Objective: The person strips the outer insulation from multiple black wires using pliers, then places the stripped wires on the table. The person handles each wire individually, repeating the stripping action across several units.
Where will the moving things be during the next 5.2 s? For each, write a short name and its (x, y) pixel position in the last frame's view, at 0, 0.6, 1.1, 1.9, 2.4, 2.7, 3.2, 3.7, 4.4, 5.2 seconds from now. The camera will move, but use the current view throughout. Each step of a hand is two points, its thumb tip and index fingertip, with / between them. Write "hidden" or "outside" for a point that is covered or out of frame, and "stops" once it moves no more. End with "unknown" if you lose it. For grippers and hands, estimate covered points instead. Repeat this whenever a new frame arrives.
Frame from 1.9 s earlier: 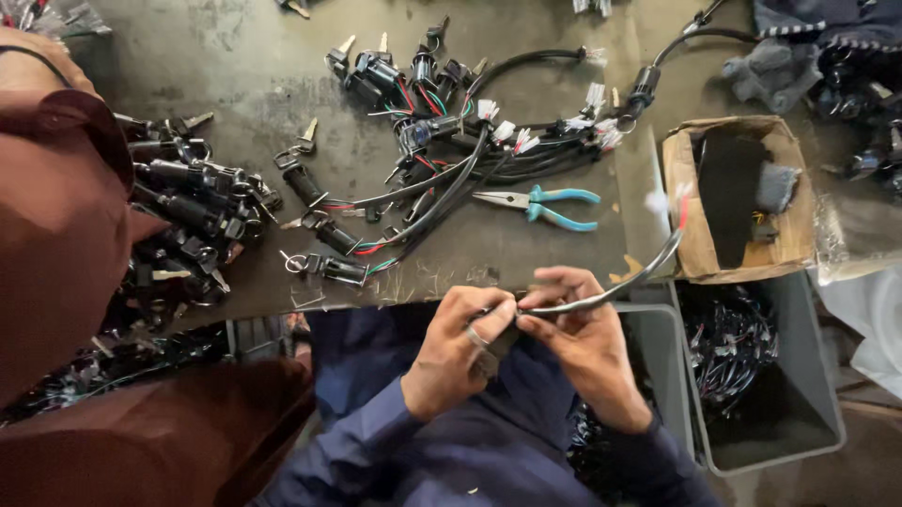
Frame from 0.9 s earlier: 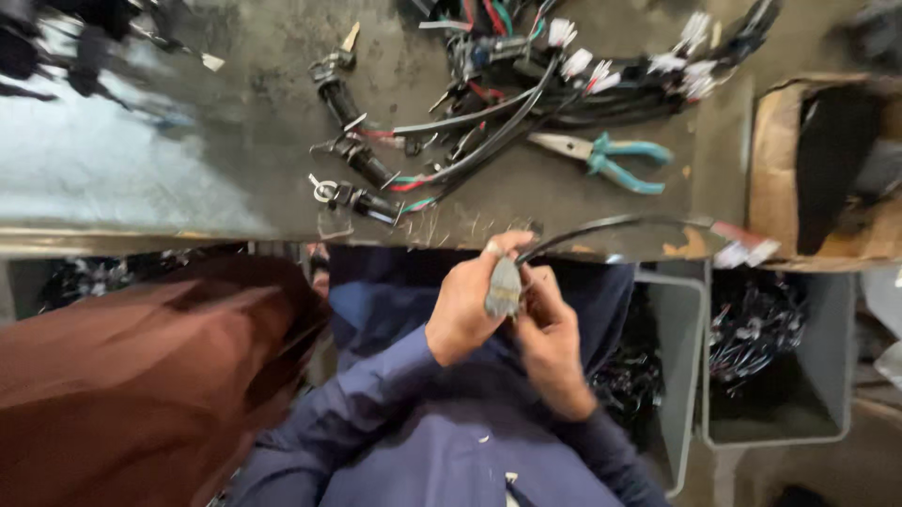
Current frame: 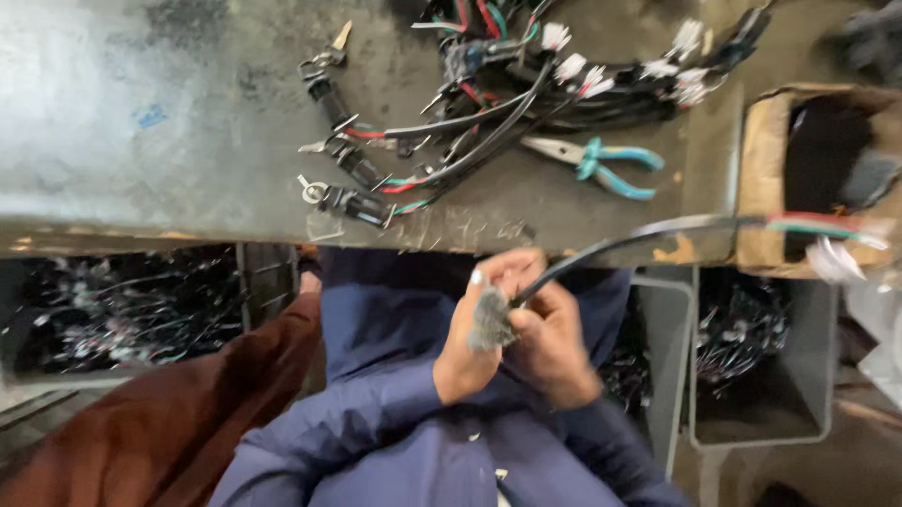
teal-handled pliers: (591, 159) (553, 306) (558, 284) (544, 270) (531, 271) (528, 278) (531, 293) (585, 194) (618, 150) (618, 150)
ignition switch with black cable: (606, 246) (593, 226) (582, 258) (518, 181) (519, 181) (520, 187) (557, 231) (168, 79) outside outside
ignition switch with black cable: (416, 131) (416, 131) (416, 131) (416, 131) (416, 131) (416, 131) (416, 131) (416, 131) (574, 230) (593, 277)
left hand: (483, 267)/(520, 251) (488, 240)/(519, 244) (489, 273)/(522, 265) (494, 274)/(490, 264) (462, 272)/(457, 245) (461, 276)/(458, 240) (488, 314)/(506, 269) (248, 162)/(195, 78) (513, 291)/(522, 280) (528, 305)/(537, 293)
right hand: (521, 304)/(499, 285) (534, 336)/(533, 294) (546, 280)/(535, 258) (561, 291)/(540, 256) (528, 278)/(533, 270) (521, 302)/(521, 269) (509, 300)/(499, 279) (578, 239)/(598, 190) (788, 93)/(728, 95) (619, 278)/(583, 270)

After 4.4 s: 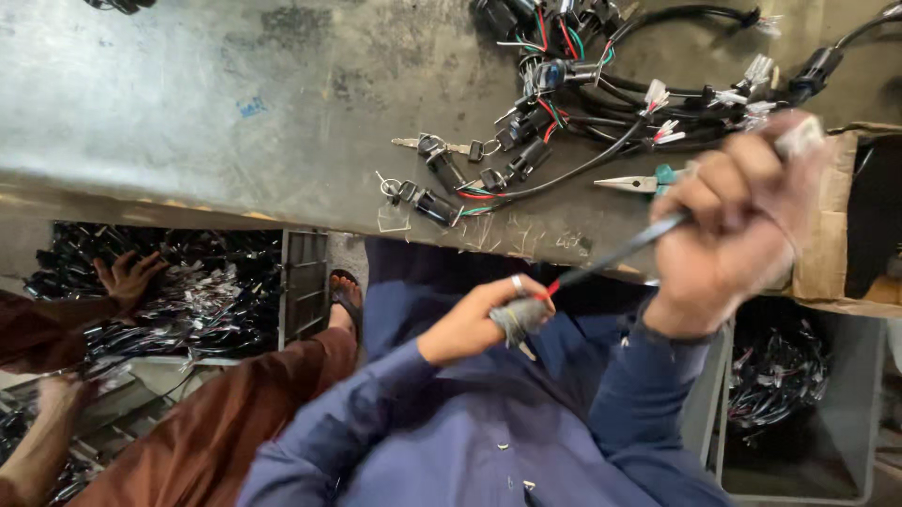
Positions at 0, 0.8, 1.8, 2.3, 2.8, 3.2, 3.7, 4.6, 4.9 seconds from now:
teal-handled pliers: (654, 183) (654, 183) (654, 183) (654, 183) (654, 183) (654, 183) (576, 324) (574, 311) (571, 317)
ignition switch with black cable: (613, 258) (628, 305) (626, 291) (585, 248) (624, 314) (636, 231) (607, 284) (580, 224) (583, 232)
left hand: (546, 312)/(556, 303) (559, 328)/(568, 318) (546, 321)/(559, 285) (533, 288)/(535, 262) (567, 343)/(571, 310) (565, 294)/(563, 278) (526, 269)/(558, 283) (526, 313)/(532, 296) (537, 312)/(531, 300)
right hand: (827, 151)/(772, 147) (658, 304)/(622, 294) (559, 304)/(563, 297) (545, 327)/(546, 286) (554, 347)/(556, 319) (650, 230)/(689, 197) (566, 342)/(575, 308) (598, 342)/(583, 304) (583, 337)/(572, 308)

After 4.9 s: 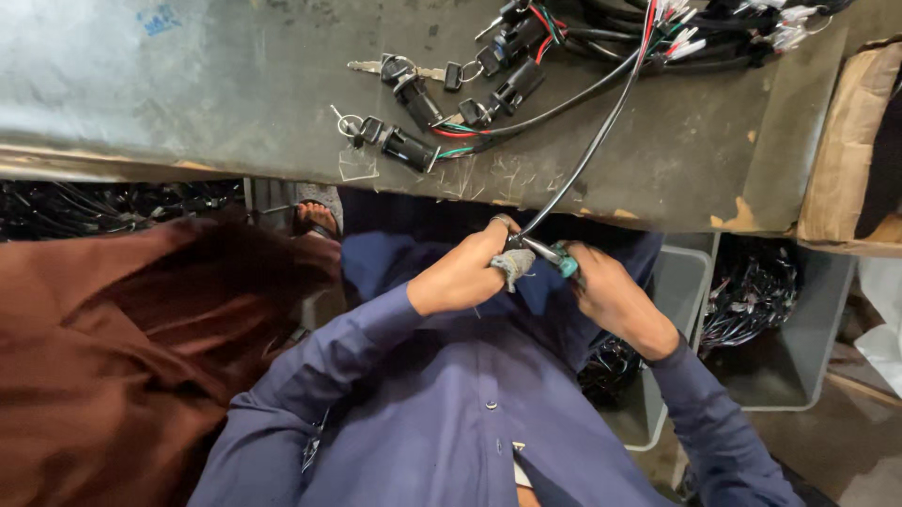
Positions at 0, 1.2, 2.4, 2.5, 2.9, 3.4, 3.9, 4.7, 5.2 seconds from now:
teal-handled pliers: (561, 261) (557, 281) (686, 117) stops
ignition switch with black cable: (581, 166) (590, 221) hidden hidden hidden hidden hidden hidden hidden
ignition switch with black cable: (471, 149) (471, 149) (625, 226) (616, 240) (648, 267) (627, 255) (646, 244) (618, 262) (624, 246)
left hand: (527, 259)/(519, 245) (524, 294)/(552, 259) (538, 274)/(548, 253) (536, 276)/(551, 251) (558, 293)/(576, 268) (547, 268)/(550, 250) (553, 267)/(556, 251) (535, 272)/(549, 238) (552, 275)/(559, 234)
right hand: (573, 281)/(562, 251) (534, 280)/(537, 253) (864, 123)/(834, 114) (857, 170)/(826, 156) outside/(870, 197) (801, 223)/(746, 246) (810, 219)/(745, 220) (545, 262)/(554, 244) (571, 255)/(617, 204)

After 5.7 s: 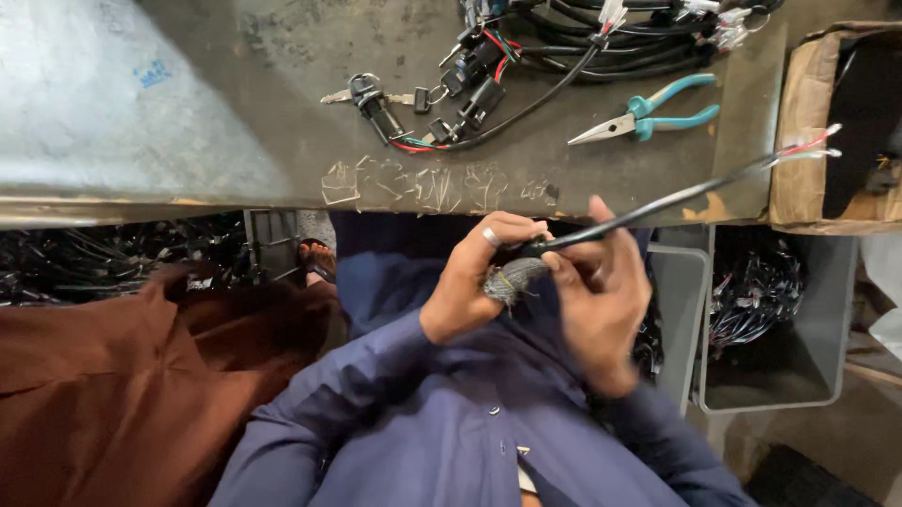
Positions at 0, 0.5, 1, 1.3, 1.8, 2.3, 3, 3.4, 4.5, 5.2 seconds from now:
teal-handled pliers: (641, 118) (641, 118) (641, 118) (641, 118) (544, 270) (560, 260) (543, 259) (539, 269) (525, 287) (602, 207)
ignition switch with black cable: (613, 225) (582, 200) (618, 216) (592, 137) (590, 210) (537, 201) (540, 167) (545, 177) (541, 206) (295, 122)
left hand: (534, 273)/(535, 238) (521, 261)/(523, 219) (549, 256)/(567, 236) (516, 207)/(517, 197) (498, 228)/(516, 224) (499, 276)/(508, 228) (505, 263)/(499, 252) (482, 267)/(479, 231) (496, 278)/(493, 245) (309, 182)/(267, 126)
right hand: (555, 255)/(602, 203) (519, 294)/(519, 249) (557, 263)/(550, 247) (629, 169)/(669, 120) (540, 293)/(540, 245) (571, 284)/(554, 232) (564, 279)/(545, 252) (542, 278)/(542, 261) (518, 296)/(523, 278) (588, 219)/(608, 192)

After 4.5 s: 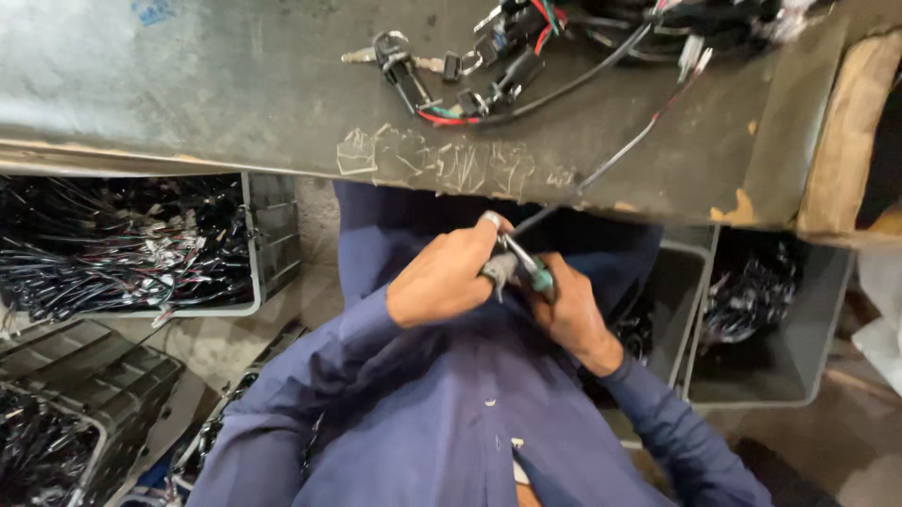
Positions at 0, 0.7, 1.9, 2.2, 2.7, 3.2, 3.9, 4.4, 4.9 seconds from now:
teal-handled pliers: (537, 275) (634, 200) (676, 125) stops
ignition switch with black cable: (571, 193) (313, 81) (271, 16) stops
ignition switch with black cable: (533, 107) (533, 107) (648, 252) (646, 208) (628, 233) (639, 250) (625, 188) (608, 198) (626, 179)
left hand: (515, 266)/(514, 230) (328, 151)/(290, 83) (542, 281)/(559, 258) (555, 255)/(563, 244) (539, 266)/(553, 221) (545, 260)/(559, 238) (548, 229)/(543, 203) (547, 232)/(549, 198) (556, 219)/(557, 200)
right hand: (529, 283)/(536, 265) (616, 211)/(642, 184) outside (605, 219)/(587, 209) (561, 243)/(572, 230) (570, 259)/(573, 247) (557, 265)/(572, 222) (542, 262)/(542, 227) (630, 181)/(673, 156)

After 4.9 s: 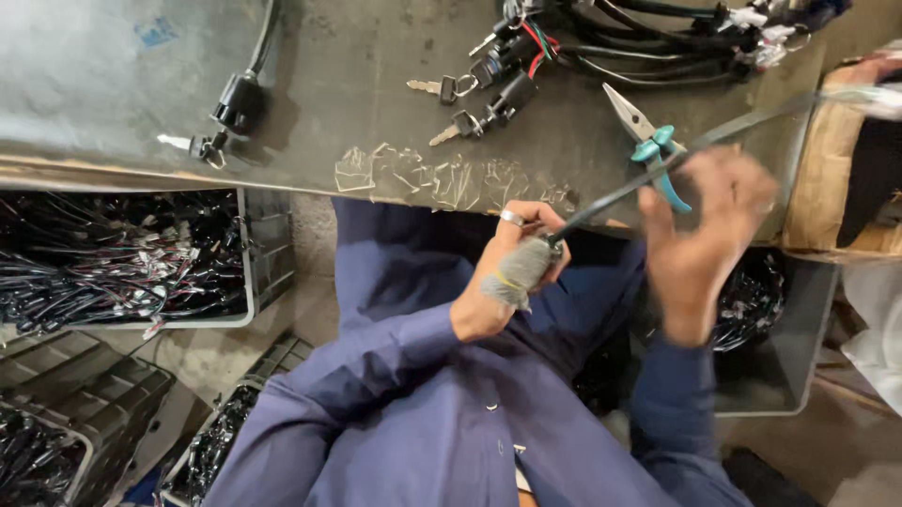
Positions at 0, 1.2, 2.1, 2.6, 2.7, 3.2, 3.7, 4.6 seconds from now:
teal-handled pliers: (654, 145) (570, 266) (554, 256) (542, 265) (538, 271) (542, 268) (578, 292) (623, 121)
ignition switch with black cable: (620, 193) (580, 168) (579, 165) (586, 167) (586, 183) (591, 207) (450, 190) outside
left hand: (552, 231)/(552, 213) (521, 260)/(529, 224) (497, 251)/(498, 214) (495, 248)/(501, 211) (524, 260)/(526, 223) (536, 284)/(554, 231) (423, 246)/(417, 198) unknown
right hand: (623, 195)/(663, 171) (579, 286)/(573, 241) (558, 273)/(561, 253) (534, 286)/(542, 262) (525, 274)/(538, 255) (524, 282)/(525, 247) (558, 282)/(569, 261) (619, 189)/(599, 155)

